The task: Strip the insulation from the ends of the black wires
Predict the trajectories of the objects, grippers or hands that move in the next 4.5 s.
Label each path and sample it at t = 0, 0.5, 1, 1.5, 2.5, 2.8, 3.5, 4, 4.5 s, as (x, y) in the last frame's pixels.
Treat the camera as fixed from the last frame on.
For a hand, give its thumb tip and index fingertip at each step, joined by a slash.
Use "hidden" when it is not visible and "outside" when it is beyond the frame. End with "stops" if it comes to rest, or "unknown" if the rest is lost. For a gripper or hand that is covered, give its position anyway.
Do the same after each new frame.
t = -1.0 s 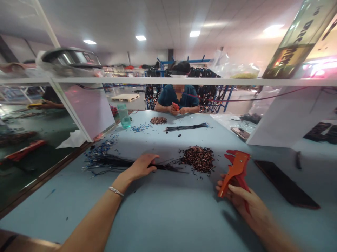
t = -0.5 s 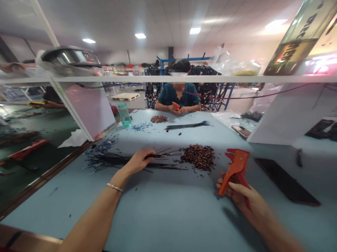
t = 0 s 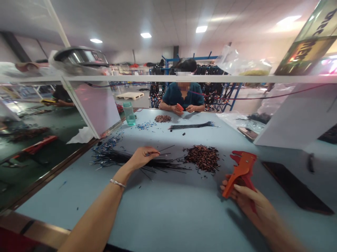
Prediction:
red and orange wire stripper: (243, 170) (244, 172) (244, 172) (237, 171) (230, 175) (229, 175) (229, 175) (232, 172) (246, 172)
single black wire with blue connector: hidden hidden hidden hidden hidden hidden (138, 169) (136, 167) (152, 173)
left hand: (159, 153)/(160, 155) (159, 156)/(161, 155) (150, 151)/(151, 143) (161, 160)/(167, 161) (157, 159)/(155, 154) (153, 155)/(153, 154) (175, 173)/(174, 169) (167, 166)/(174, 163) (189, 169)/(194, 167)
right hand: (233, 183)/(228, 178) (232, 183)/(229, 178) (233, 183)/(229, 180) (226, 188)/(222, 182) (221, 194)/(217, 186) (221, 193)/(217, 186) (222, 193)/(216, 187) (226, 189)/(220, 177) (234, 184)/(229, 173)

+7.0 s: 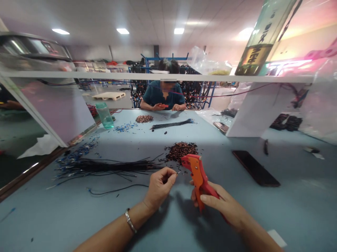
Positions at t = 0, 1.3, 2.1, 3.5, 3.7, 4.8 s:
red and orange wire stripper: (200, 179) (186, 186) (186, 186) (191, 184) (202, 178) (186, 185)
single black wire with blue connector: (132, 185) (134, 190) (134, 190) (130, 194) (126, 192) (132, 198)
left hand: (176, 175)/(176, 179) (185, 180)/(183, 181) (190, 184)/(187, 184) (175, 169)/(175, 173) (176, 171)/(175, 175) (187, 180)/(183, 181)
right hand: (200, 195)/(191, 187) (199, 198)/(189, 178) (198, 198)/(188, 179) (202, 190)/(195, 175) (202, 195)/(194, 183) (198, 198)/(189, 178)

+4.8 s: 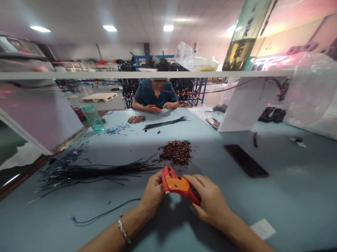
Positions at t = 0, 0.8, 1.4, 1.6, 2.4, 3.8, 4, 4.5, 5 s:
left hand: (179, 180)/(176, 181) (182, 182)/(180, 189) (183, 185)/(184, 186) (183, 185)/(184, 186) (186, 188)/(182, 191) (181, 184)/(179, 185) (181, 185)/(178, 186) (177, 181)/(175, 180) (177, 178)/(172, 179)
right hand: (192, 197)/(183, 178) (192, 197)/(182, 178) (194, 198)/(183, 180) (195, 198)/(182, 181) (195, 195)/(185, 185) (193, 188)/(186, 177) stops

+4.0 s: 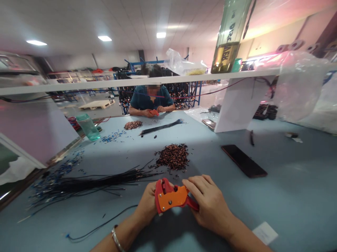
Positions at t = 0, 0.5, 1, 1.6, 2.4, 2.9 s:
left hand: (177, 192)/(175, 193) (174, 188)/(171, 187) (173, 185)/(169, 186) (176, 192)/(174, 193) (180, 200)/(176, 197) (181, 198)/(179, 197)
right hand: (190, 195)/(182, 183) (189, 192)/(182, 182) (189, 193)/(181, 183) (191, 195)/(181, 183) (190, 198)/(183, 191) (191, 197)/(187, 196)

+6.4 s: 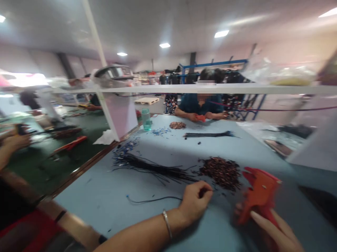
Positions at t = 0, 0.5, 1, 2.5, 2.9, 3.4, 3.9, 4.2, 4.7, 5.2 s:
red and orange wire stripper: (262, 196) (239, 206) (239, 208) (240, 211) (239, 211) (241, 208) (244, 205) (253, 199) (259, 203) (259, 204)
single black wire with blue connector: (167, 197) (165, 193) (164, 193) (165, 192) (164, 193) (174, 197) (165, 192) (163, 192) stops
left hand: (209, 193)/(213, 195) (211, 185)/(209, 189) (212, 187)/(210, 191) (212, 189)/(214, 195) (211, 190)/(215, 196) (214, 194)/(220, 194) (211, 186)/(213, 191) (210, 183)/(210, 187) (211, 184)/(210, 189) (209, 185)/(210, 191)
right hand: (250, 214)/(246, 206) (249, 224)/(227, 213) (250, 231)/(228, 218) (243, 230)/(234, 223) (242, 227)/(235, 228) unknown

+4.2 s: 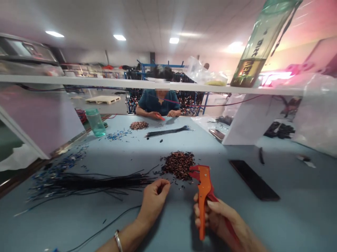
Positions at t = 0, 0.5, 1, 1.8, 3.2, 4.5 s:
red and orange wire stripper: (205, 189) (210, 190) (209, 191) (209, 194) (183, 204) (184, 199)
left hand: (172, 184)/(172, 188) (172, 185)/(172, 190) (171, 187)/(172, 193) (172, 188)/(172, 190) (187, 203)/(183, 204) (188, 201)/(187, 204)
right hand: (207, 201)/(197, 199) (209, 194)/(202, 192) unknown

